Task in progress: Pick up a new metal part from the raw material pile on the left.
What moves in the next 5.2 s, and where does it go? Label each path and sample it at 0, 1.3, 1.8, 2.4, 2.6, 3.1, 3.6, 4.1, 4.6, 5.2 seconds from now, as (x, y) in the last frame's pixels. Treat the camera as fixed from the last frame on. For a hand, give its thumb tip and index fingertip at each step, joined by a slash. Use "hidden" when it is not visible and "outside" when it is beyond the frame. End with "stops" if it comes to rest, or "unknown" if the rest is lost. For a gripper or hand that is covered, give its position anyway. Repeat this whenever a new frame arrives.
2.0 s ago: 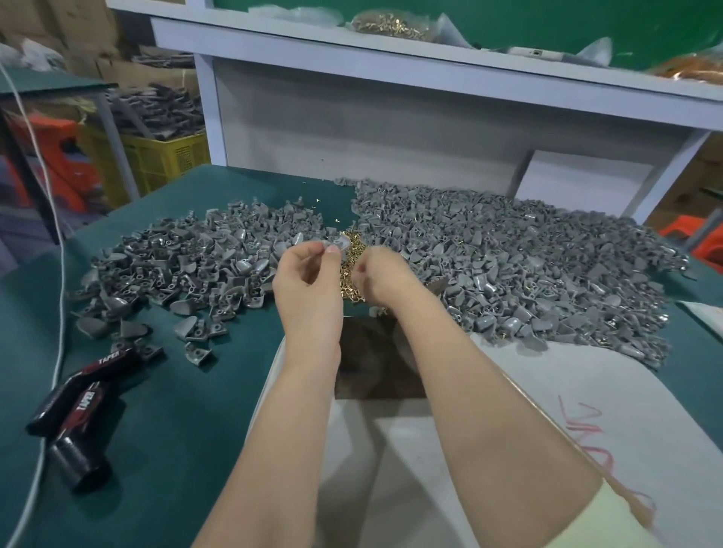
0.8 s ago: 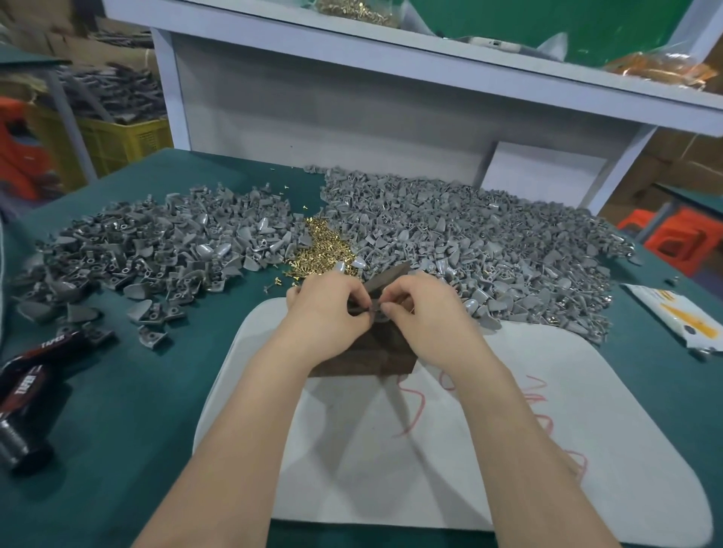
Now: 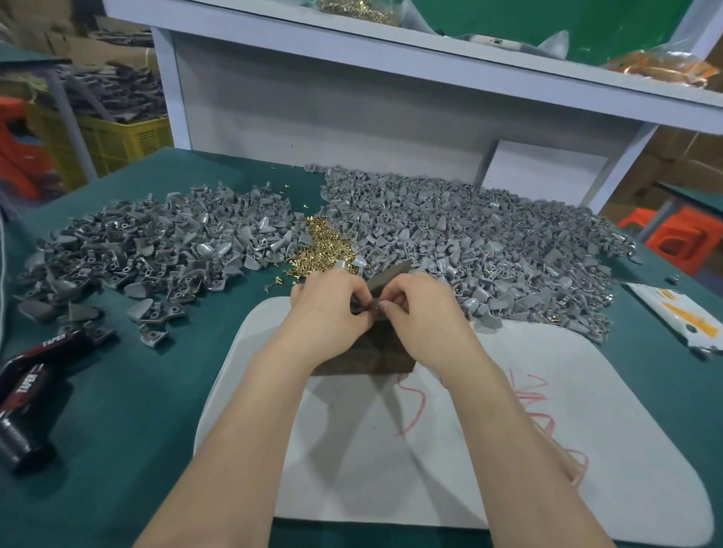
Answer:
wooden-handled hammer: (446, 353) (446, 353) (446, 353) (450, 353) (467, 332) (495, 339) (501, 311) (456, 342) (426, 328) (426, 328)
small gray metal part: (375, 310) (377, 309) (375, 308) (383, 311) (371, 303) (369, 305) (369, 302) (374, 301) (407, 224) hidden
left hand: (382, 308)/(376, 308) (378, 305)/(376, 311) (382, 303)/(378, 312) (379, 304)/(375, 312) (362, 298)/(361, 309) (362, 296)/(358, 309) (362, 295)/(359, 309) (367, 288)/(365, 297) (325, 245)/(326, 228) (237, 242)/(232, 230)
right hand: (381, 298)/(378, 299) (381, 305)/(379, 308) (381, 295)/(379, 300) (418, 321)/(423, 337) (436, 298)/(441, 306) (437, 306)/(411, 263) (444, 300)/(419, 244) (414, 308)/(420, 297) (405, 220)/(394, 227) (312, 267)/(309, 254)

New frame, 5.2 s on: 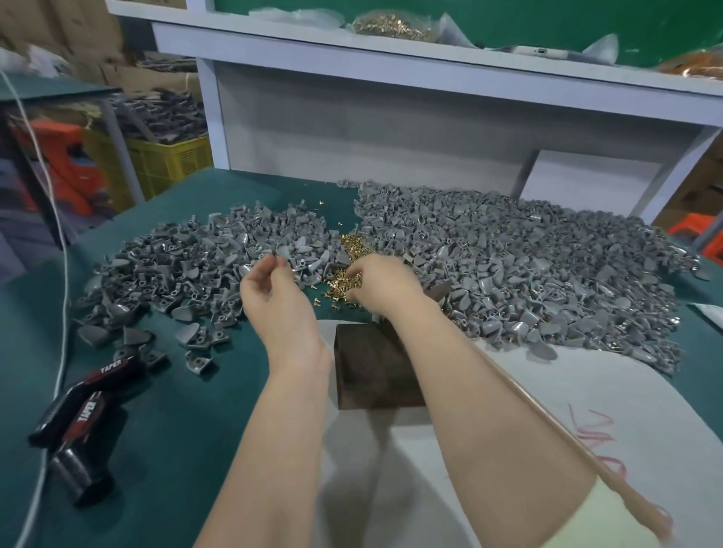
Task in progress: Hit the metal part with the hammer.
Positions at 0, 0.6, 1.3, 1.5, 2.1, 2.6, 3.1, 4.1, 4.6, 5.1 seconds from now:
small gray metal part: hidden hidden hidden (290, 283) (340, 247) (318, 269) (306, 256) (421, 304) (415, 326) (421, 328)
left hand: (281, 268)/(277, 256) (287, 269)/(284, 255) (268, 277)/(262, 258) (262, 281)/(256, 261) (297, 269)/(295, 254) (307, 267)/(312, 258) (314, 260)/(308, 249) (424, 301)/(417, 307) (417, 314)/(419, 312) (424, 324)/(421, 324)
right hand: (351, 289)/(348, 275) (378, 276)/(379, 261) (373, 249)/(375, 220) (300, 292)/(282, 279) (341, 249)/(339, 251) (341, 288)/(339, 283) (345, 292)/(347, 289) (457, 300)/(457, 303) (502, 301)/(494, 301) (503, 303)/(499, 298)

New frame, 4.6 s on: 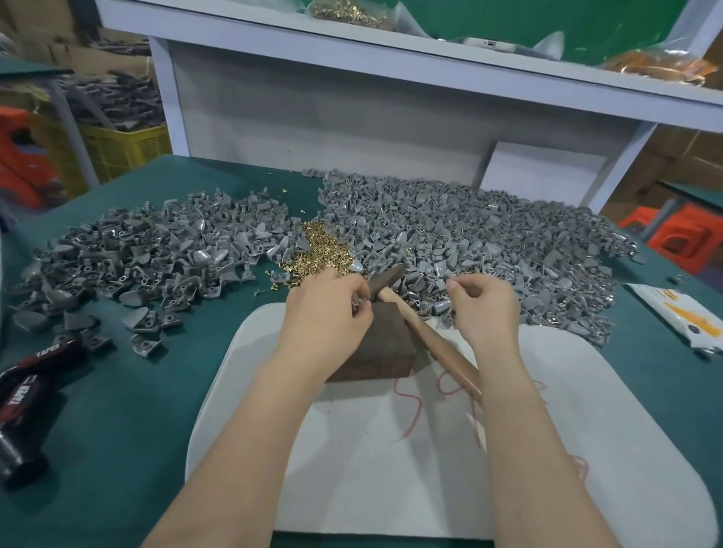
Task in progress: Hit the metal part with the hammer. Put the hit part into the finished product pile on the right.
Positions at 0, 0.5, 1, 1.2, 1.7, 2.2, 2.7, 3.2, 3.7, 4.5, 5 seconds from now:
wooden-handled hammer: (448, 356) (448, 356) (448, 356) (448, 356) (448, 356) (448, 356) (448, 356) (448, 356) (448, 356) (474, 299) (471, 339)
small gray metal part: (366, 304) (371, 305) (372, 323) (366, 311) (360, 310) (359, 309) (367, 311) (359, 310) (366, 312) (357, 308) (355, 309)
left hand: (367, 292)/(370, 291) (373, 302)/(371, 302) (372, 315)/(379, 317) (373, 311)/(366, 308) (360, 308)/(357, 310) (357, 307)/(356, 313) (361, 307)/(356, 312) (357, 306)/(355, 312) (360, 309)/(355, 312) (350, 305)/(344, 312) (351, 304)/(345, 309)
right hand: (451, 280)/(444, 281) (451, 282)/(448, 277) (400, 283)/(399, 281) (383, 292)/(380, 290) (362, 303)/(358, 304) (362, 301)/(360, 307) (379, 298)/(366, 296) (364, 303)/(362, 305) (383, 288)/(381, 287) (442, 297)/(435, 238) (424, 323)/(399, 272)

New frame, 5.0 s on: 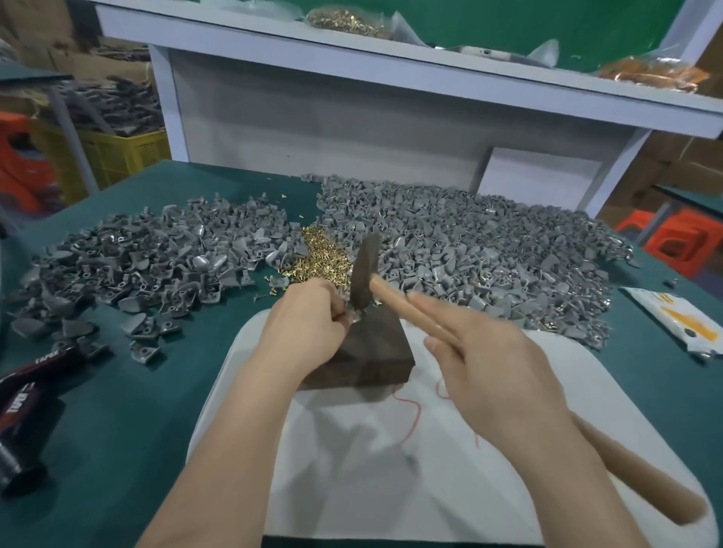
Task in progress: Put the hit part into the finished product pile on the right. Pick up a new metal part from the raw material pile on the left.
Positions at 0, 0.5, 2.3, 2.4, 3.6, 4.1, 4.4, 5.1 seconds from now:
wooden-handled hammer: (469, 345) (465, 321) (433, 352) stops
small gray metal part: hidden hidden hidden (278, 235) (258, 241) (321, 256) (371, 318) (369, 318)
left hand: (350, 309)/(344, 314) (348, 310)/(347, 315) (243, 234)/(230, 211) (260, 235)/(247, 215) (262, 237)/(259, 240) (313, 252)/(309, 254) (375, 311)/(367, 313) (368, 315)/(366, 320)
right hand: (422, 328)/(397, 278) (437, 305)/(433, 263) unknown

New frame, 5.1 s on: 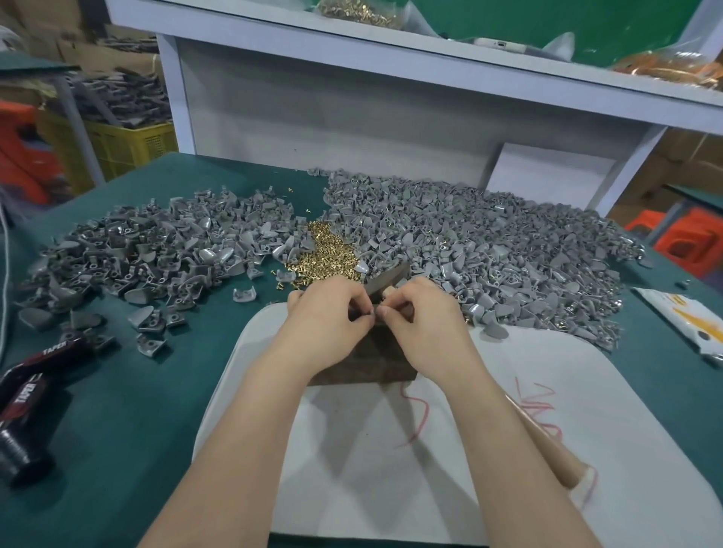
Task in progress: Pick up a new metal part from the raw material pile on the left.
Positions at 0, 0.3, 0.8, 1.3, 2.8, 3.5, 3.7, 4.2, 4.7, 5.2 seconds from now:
wooden-handled hammer: (465, 364) (465, 364) (465, 364) (465, 364) (493, 314) (479, 321) (465, 343) (443, 346) stops
small gray metal part: (377, 314) (373, 314) (380, 316) (374, 313) (367, 310) (366, 307) (370, 308) (363, 271) hidden hidden
left hand: (376, 311)/(375, 317) (380, 310)/(375, 316) (376, 312)/(376, 316) (379, 311)/(376, 318) (359, 305)/(357, 318) (355, 305)/(353, 315) (362, 299)/(361, 307) (357, 276)/(365, 267) (234, 255)/(229, 238) (264, 249)/(256, 227)
right hand: (378, 307)/(382, 315) (377, 299)/(379, 304) (383, 308)/(376, 302) (385, 306)/(380, 308) (466, 310)/(454, 244) (452, 314)/(441, 266) (429, 313)/(431, 298) (375, 260)/(371, 262) (292, 272)/(280, 258) (295, 237)/(297, 235)

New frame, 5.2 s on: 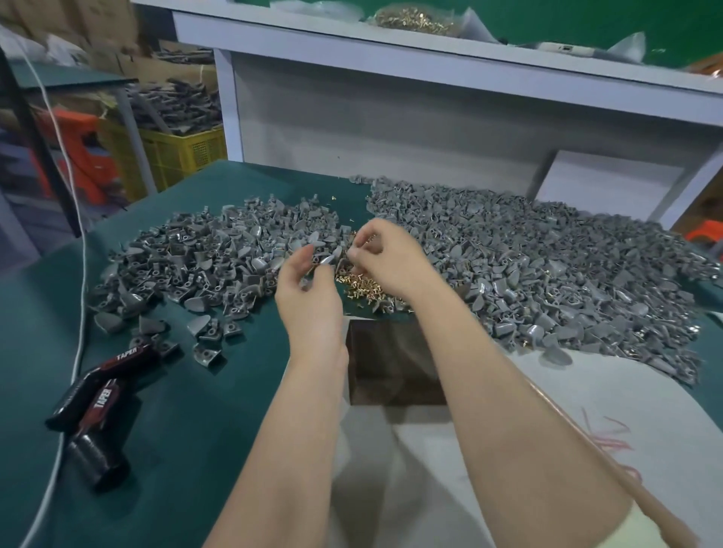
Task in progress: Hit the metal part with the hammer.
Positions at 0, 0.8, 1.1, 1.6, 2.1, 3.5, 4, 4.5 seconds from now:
wooden-handled hammer: (514, 371) (514, 371) (514, 371) (514, 371) (514, 371) (514, 371) (531, 398) (571, 361)
small gray metal part: (343, 255) (283, 250) (360, 252) (441, 333) (444, 318) (433, 330) stops
left hand: (321, 263)/(314, 241) (278, 251)/(282, 249) (350, 248)/(357, 243) (434, 320)/(438, 325) (437, 311)/(442, 316) (439, 331)/(433, 338) (426, 325)/(427, 331) (419, 322)/(418, 328)
right hand: (349, 250)/(351, 249) (337, 300)/(338, 292) (364, 256)/(364, 260) (457, 317)/(453, 295) (446, 313)/(450, 289) (436, 317)/(431, 320) (482, 352)/(499, 383) (518, 334)/(514, 283)

